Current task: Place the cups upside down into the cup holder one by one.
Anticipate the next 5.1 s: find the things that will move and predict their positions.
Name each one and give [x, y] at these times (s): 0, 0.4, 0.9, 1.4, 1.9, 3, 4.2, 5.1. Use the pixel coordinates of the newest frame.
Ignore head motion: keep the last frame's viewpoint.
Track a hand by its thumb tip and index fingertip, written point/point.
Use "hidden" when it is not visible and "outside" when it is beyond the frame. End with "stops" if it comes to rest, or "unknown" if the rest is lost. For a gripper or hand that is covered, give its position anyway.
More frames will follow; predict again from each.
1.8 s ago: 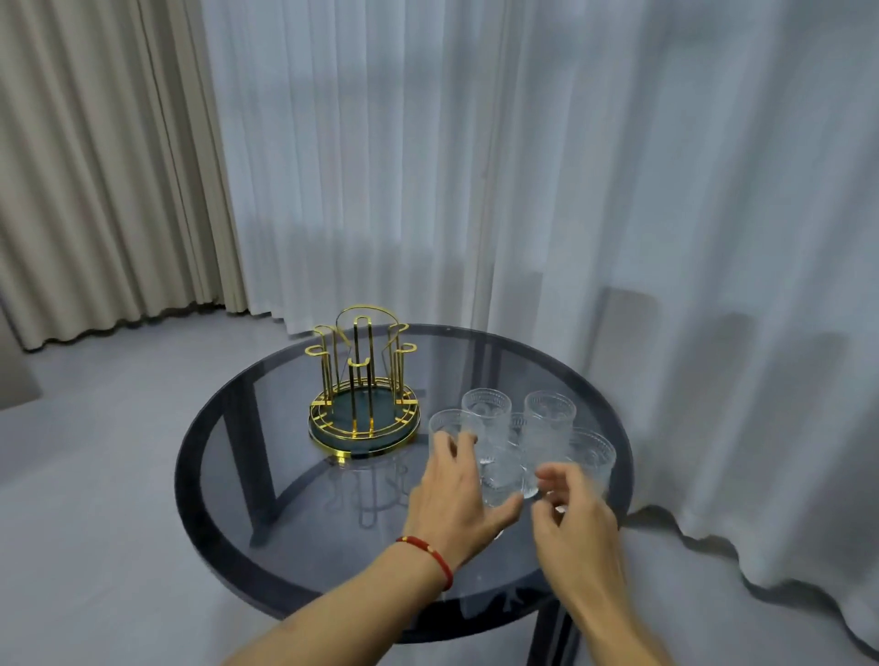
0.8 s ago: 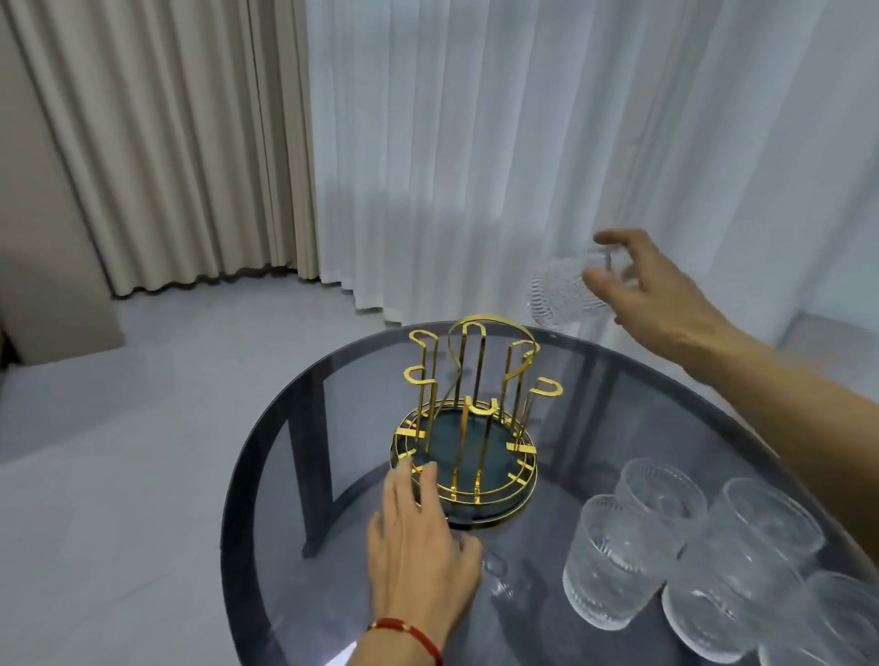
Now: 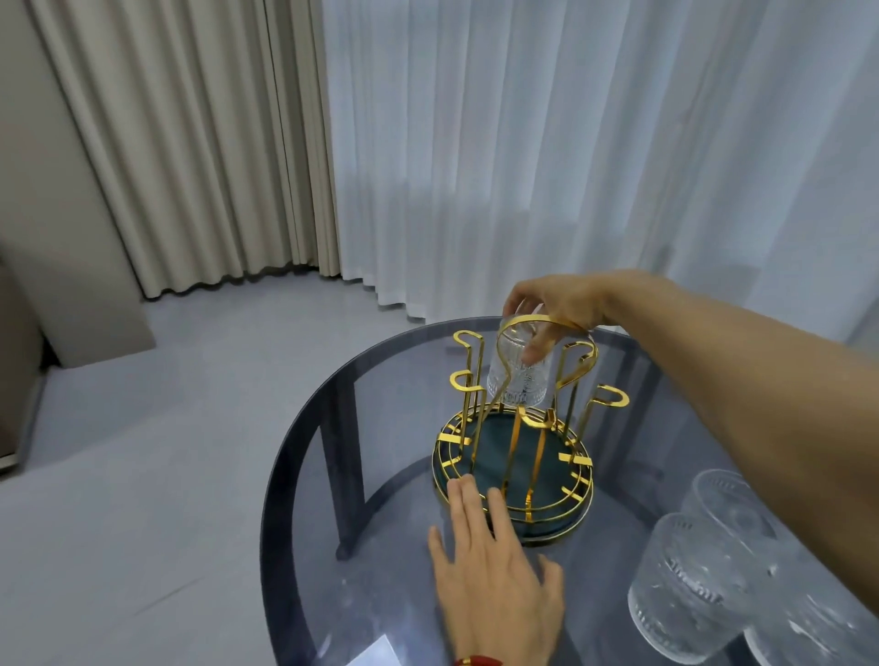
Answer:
clear ribbed glass cup: [683, 590] [683, 590] [683, 590] [683, 585] [610, 507] [454, 327] [465, 372] [465, 372]
left hand: [548, 545]/[492, 476] [537, 534]/[485, 469] [653, 596]/[658, 530] outside/[686, 501] [625, 521]/[576, 479] [530, 560]/[513, 479] [642, 612]/[634, 549] outside
right hand: [522, 363]/[502, 319] [625, 305]/[607, 296] [702, 633]/[661, 503] [691, 640]/[643, 519] [672, 496]/[635, 476] [434, 300]/[446, 270] outside outside

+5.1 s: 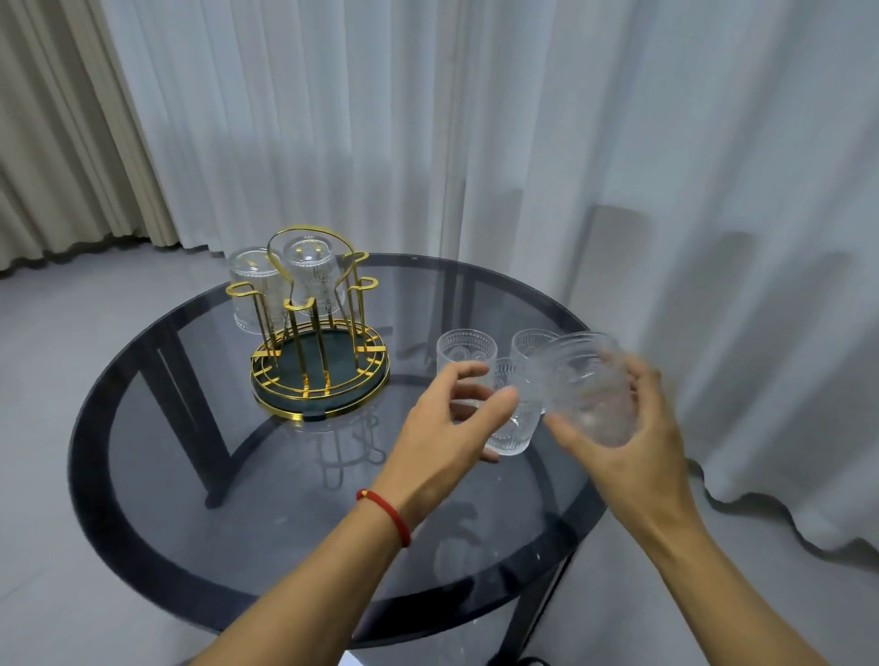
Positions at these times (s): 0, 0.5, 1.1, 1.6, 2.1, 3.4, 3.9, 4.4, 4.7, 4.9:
clear ribbed glass cup: [588, 389] [415, 392] [442, 244] [364, 234] [355, 282] stops
clear ribbed glass cup: [466, 357] [466, 357] [466, 357] [466, 357] [466, 357] [424, 363] [375, 392] [375, 336] [267, 237] [220, 263]
left hand: [513, 392]/[496, 367] [401, 369]/[396, 347] [346, 429]/[323, 377] [368, 423]/[332, 374] [370, 424]/[333, 375] [401, 391]/[386, 355] [373, 385]/[367, 367] [310, 400]/[310, 378] [338, 434]/[320, 385] [331, 436]/[316, 380]
right hand: [547, 420]/[598, 356] [436, 369]/[432, 346] [440, 229]/[477, 200] [363, 227]/[367, 190] [357, 285]/[343, 240] [421, 397]/[421, 324] [358, 406]/[375, 323] [370, 329]/[401, 277] [241, 239]/[297, 168] [193, 263]/[234, 194]

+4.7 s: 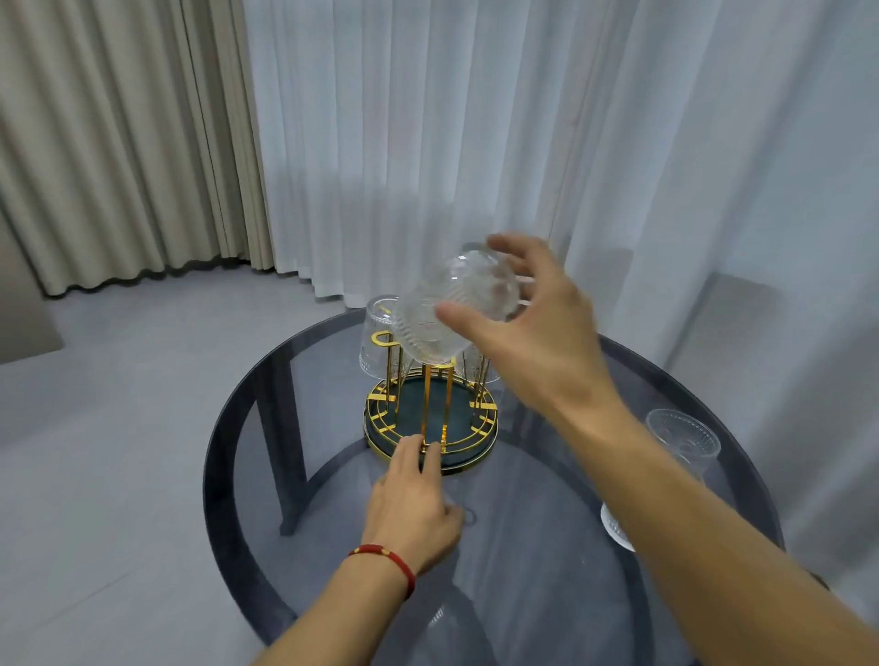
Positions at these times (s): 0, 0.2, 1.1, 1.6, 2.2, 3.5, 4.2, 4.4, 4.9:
clear ribbed glass cup: [455, 305] [389, 319] [383, 373] stops
clear ribbed glass cup: [654, 492] [654, 492] [654, 492] [654, 492] [651, 498] [561, 350] [484, 366] [483, 378] [497, 390]
left hand: [455, 497]/[436, 440] [448, 499]/[434, 435] [439, 502]/[437, 437] [457, 498]/[451, 443] [534, 494]/[538, 456] [470, 501]/[462, 433] [466, 507]/[461, 436] [468, 508]/[461, 435] [484, 493]/[480, 432]
right hand: [435, 306]/[486, 239] [367, 318]/[406, 253] [360, 355]/[402, 325] [441, 369]/[440, 348] [626, 523]/[696, 488] [569, 341]/[600, 302] [471, 355]/[490, 311] [464, 361]/[499, 319] [556, 441]/[565, 395]

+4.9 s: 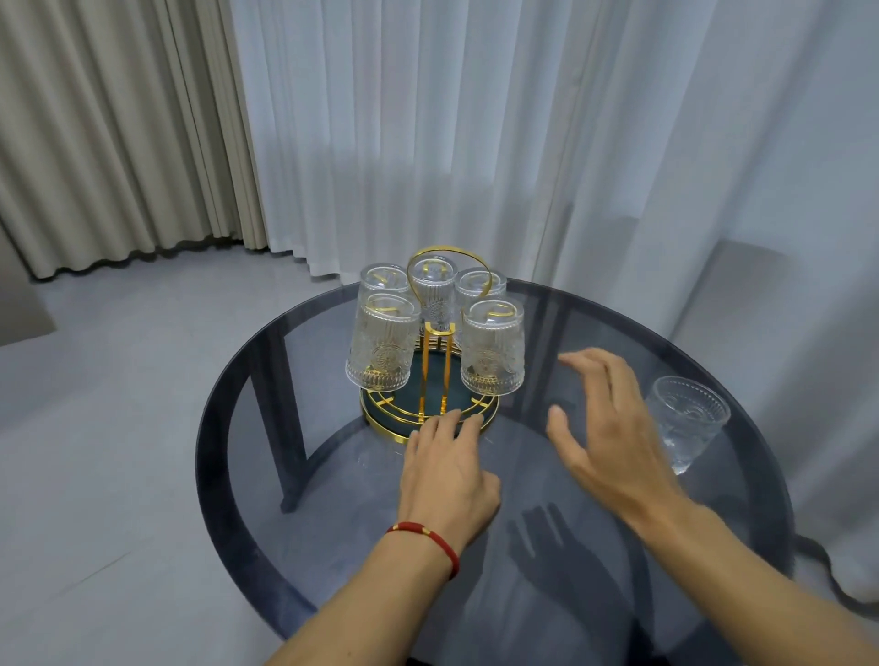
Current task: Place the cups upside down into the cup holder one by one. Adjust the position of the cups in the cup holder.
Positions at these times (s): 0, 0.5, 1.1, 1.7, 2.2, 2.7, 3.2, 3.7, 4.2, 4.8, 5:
clear ribbed glass cup: [683, 423] [675, 422] [572, 452] [497, 350] [439, 332] [432, 360] stops
left hand: [484, 463]/[479, 402] [544, 471]/[544, 421] [575, 425]/[532, 392] [424, 431]/[433, 410] [462, 473]/[461, 421] [467, 482]/[462, 438] [479, 479]/[477, 423] [482, 478]/[479, 429] [481, 477]/[473, 435] [480, 476]/[468, 442] [481, 478]/[469, 448]
right hand: [558, 408]/[568, 360] [640, 439]/[726, 415] [569, 502]/[575, 417] [501, 349]/[519, 280] [413, 310]/[432, 255] [406, 330]/[421, 303] [531, 314]/[537, 291] [490, 331]/[512, 290] [500, 333]/[505, 302] [509, 345]/[500, 313] [514, 320]/[509, 291]

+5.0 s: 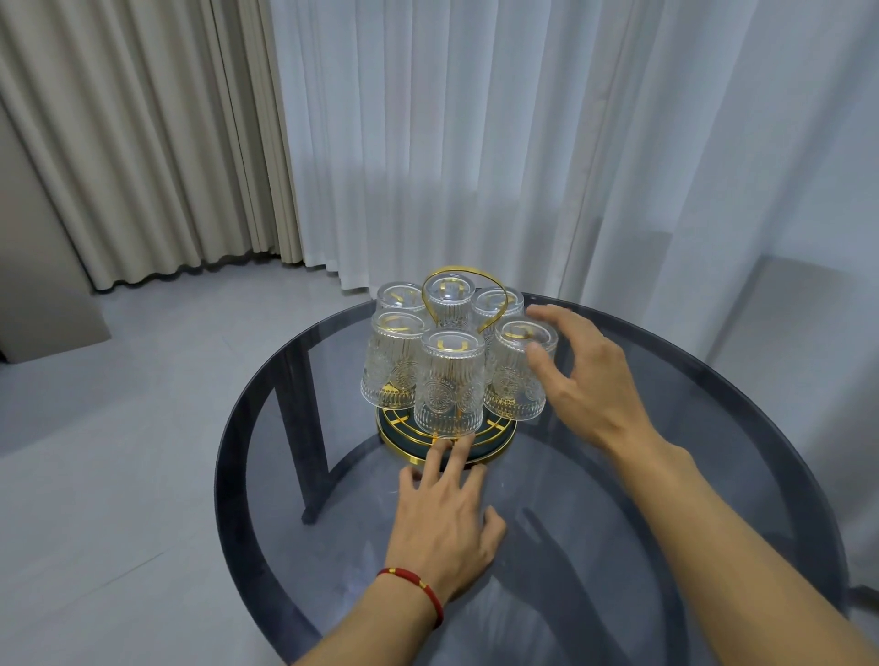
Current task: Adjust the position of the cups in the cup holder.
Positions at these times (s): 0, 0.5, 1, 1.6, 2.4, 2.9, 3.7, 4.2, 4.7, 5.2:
clear ribbed glass cup: [449, 303] [449, 303] [449, 303] [449, 303] [446, 299] [447, 298] [441, 294] [427, 294] [407, 293] [407, 293]
right hand: [531, 343]/[526, 312] [529, 254]/[491, 301] [525, 266]/[502, 296] [523, 270]/[500, 295] [447, 221]/[440, 292] [451, 210]/[445, 289] [453, 201]/[436, 266] [375, 239]/[396, 303] [365, 230]/[392, 294] [394, 261]/[397, 282]

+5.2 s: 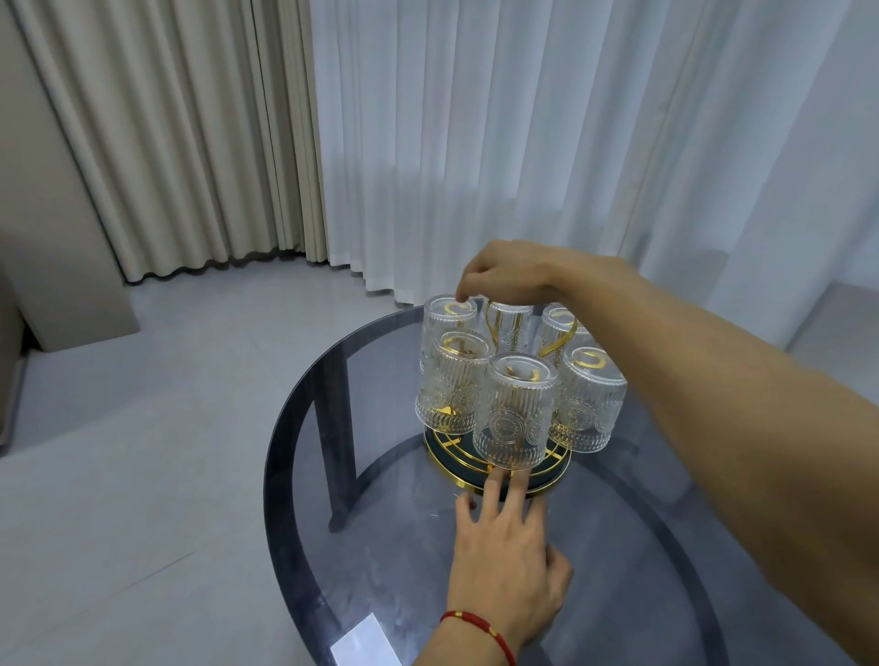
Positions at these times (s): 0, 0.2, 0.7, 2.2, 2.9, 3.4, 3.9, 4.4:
left hand: [552, 552]/[540, 514] [554, 550]/[540, 511] [553, 547]/[539, 510] [550, 539]/[535, 506] [549, 544]/[535, 512] [579, 566]/[541, 504] stops
right hand: [459, 279]/[457, 300] [471, 294]/[467, 312] [479, 288]/[469, 293] [431, 371]/[464, 333] [512, 366]/[520, 333] [504, 413]/[509, 351] [503, 421]/[509, 351] [498, 416]/[502, 357]

